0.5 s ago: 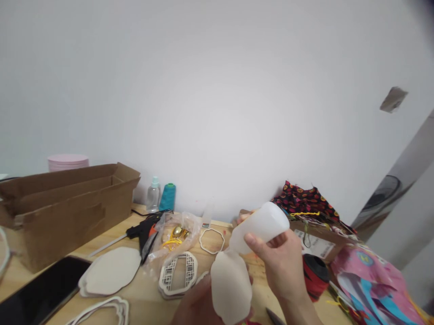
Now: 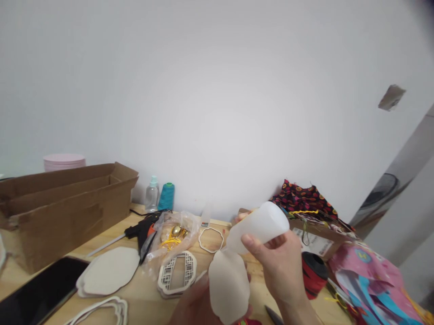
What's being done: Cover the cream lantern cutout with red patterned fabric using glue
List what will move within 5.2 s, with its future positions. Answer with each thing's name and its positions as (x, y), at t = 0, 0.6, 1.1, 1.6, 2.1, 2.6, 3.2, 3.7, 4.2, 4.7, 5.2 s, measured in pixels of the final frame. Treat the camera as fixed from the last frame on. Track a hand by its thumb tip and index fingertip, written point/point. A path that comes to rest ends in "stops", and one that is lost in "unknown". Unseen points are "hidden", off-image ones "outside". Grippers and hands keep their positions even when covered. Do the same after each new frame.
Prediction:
white plastic glue bottle: (258, 228) (261, 223) (262, 223) (257, 229) (255, 232) (271, 223) (268, 225) stops
cream lantern cutout: (229, 286) (227, 284) (226, 285) (228, 288) (229, 289) (225, 286) (220, 281) (221, 282) (220, 281) (220, 281) (218, 278)
left hand: (211, 273)/(229, 269) (206, 272)/(223, 264) (201, 273)/(221, 263) (209, 274)/(228, 275) (210, 274)/(233, 275) (204, 269)/(232, 264) (198, 263)/(226, 256) (202, 264)/(229, 255) (199, 262)/(226, 254) (202, 265)/(226, 256) (197, 263)/(220, 254)
right hand: (241, 235)/(245, 217) (245, 228)/(249, 217) (247, 228)/(251, 218) (240, 234)/(245, 223) (236, 241)/(241, 223) (261, 228)/(263, 209) (253, 234)/(257, 222) (250, 236)/(256, 225) stops

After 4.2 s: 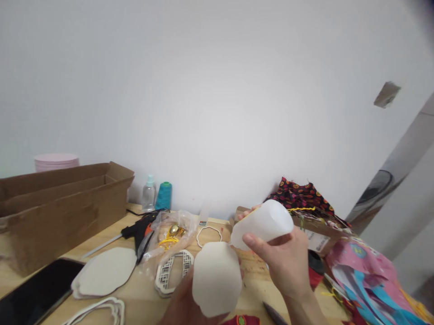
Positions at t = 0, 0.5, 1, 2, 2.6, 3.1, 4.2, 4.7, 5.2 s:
white plastic glue bottle: (262, 224) (263, 223) (263, 223) (266, 223) (254, 230) (246, 241) (241, 246) (241, 247) (237, 256)
left hand: (196, 261)/(223, 252) (199, 264)/(223, 254) (193, 261)/(216, 253) (196, 267)/(223, 256) (205, 268)/(226, 264) (206, 265)/(228, 265) (207, 261)/(224, 261) (205, 260)/(224, 255) unknown
right hand: (245, 234)/(250, 225) (245, 233)/(251, 222) (246, 231)/(253, 224) (248, 231)/(254, 219) (234, 241)/(239, 223) (225, 256)/(233, 233) (220, 264)/(233, 248) (219, 266)/(233, 250) (210, 295)/(220, 252)

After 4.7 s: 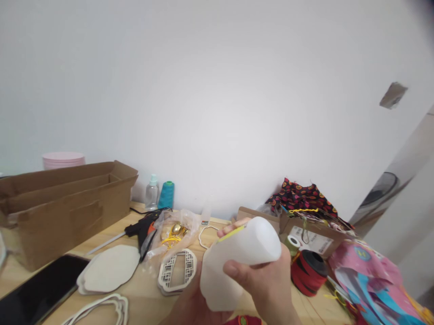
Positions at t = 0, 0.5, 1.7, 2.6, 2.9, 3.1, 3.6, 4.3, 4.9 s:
white plastic glue bottle: (245, 246) (241, 255) (282, 220) (267, 226) (270, 226) (273, 225) (267, 227) (266, 227) (274, 222)
cream lantern cutout: (222, 282) hidden (216, 275) (217, 278) (216, 277) (213, 273) (213, 272) (213, 271) (210, 268)
right hand: (223, 265)/(237, 249) (214, 293)/(224, 251) (269, 227)/(272, 207) (247, 238)/(252, 225) (252, 237)/(256, 222) (257, 236)/(259, 224) (249, 239)/(253, 224) (247, 241)/(252, 227) (259, 230)/(264, 216)

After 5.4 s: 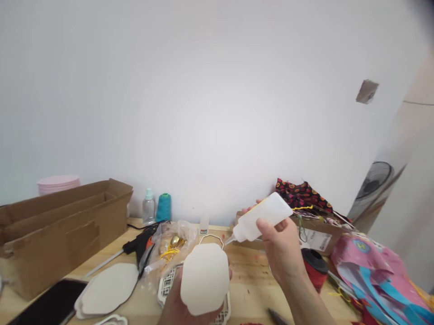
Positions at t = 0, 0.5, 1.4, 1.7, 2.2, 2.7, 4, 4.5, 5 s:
white plastic glue bottle: (263, 217) (253, 228) (239, 244) (237, 246) (235, 248) (284, 218) (261, 229) (265, 229) (261, 231)
cream lantern cutout: (205, 279) (209, 283) (216, 288) (215, 287) (214, 285) (209, 276) (215, 283) (214, 279) (213, 278)
left hand: (189, 269)/(211, 254) (190, 267)/(213, 260) (204, 270)/(219, 268) (201, 269)/(218, 268) (200, 267)/(217, 266) (194, 263)/(215, 257) (195, 264)/(221, 260) (195, 265)/(217, 257) (192, 263)/(216, 257)
right hand: (260, 217)/(262, 201) (239, 238)/(243, 222) (221, 260)/(230, 240) (219, 263)/(229, 244) (217, 269)/(226, 248) (283, 218)/(280, 201) (244, 241)/(254, 234) (249, 239)/(258, 233) (245, 242)/(258, 239)

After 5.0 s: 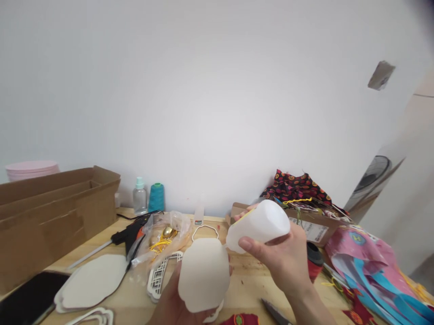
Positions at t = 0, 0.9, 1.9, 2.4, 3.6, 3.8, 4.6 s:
cream lantern cutout: (204, 274) (204, 274) (204, 267) (203, 266) (201, 264) (201, 264) (196, 260)
left hand: (181, 258)/(207, 252) (183, 257)/(207, 251) (184, 254)/(209, 247) (185, 257)/(207, 246) (187, 257)/(205, 243) (184, 255)/(203, 243) (180, 253)/(198, 238)
right hand: (240, 238)/(254, 234) (236, 238)/(244, 226) (237, 234)/(242, 222) (236, 235)/(242, 223) stops

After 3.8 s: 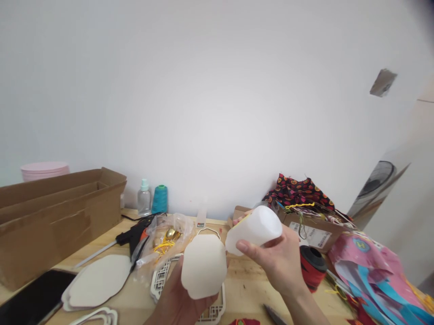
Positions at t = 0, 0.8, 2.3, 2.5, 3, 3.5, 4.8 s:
white plastic glue bottle: (254, 230) (253, 230) (252, 234) (245, 242) (242, 246) (233, 255) (225, 256)
cream lantern cutout: (204, 266) (200, 262) (195, 258) (194, 257) (194, 254) (194, 253) (200, 265)
left hand: (188, 257)/(207, 245) (184, 255)/(201, 240) (180, 247)/(198, 236) (180, 248)/(196, 235) (172, 243)/(195, 232) (176, 242)/(197, 231) (186, 250)/(207, 243)
right hand: (237, 242)/(243, 226) (239, 242)/(243, 228) (240, 249)/(244, 232) (233, 261)/(235, 239) (225, 272)/(228, 243) (217, 281)/(222, 246) (207, 281)/(218, 237)

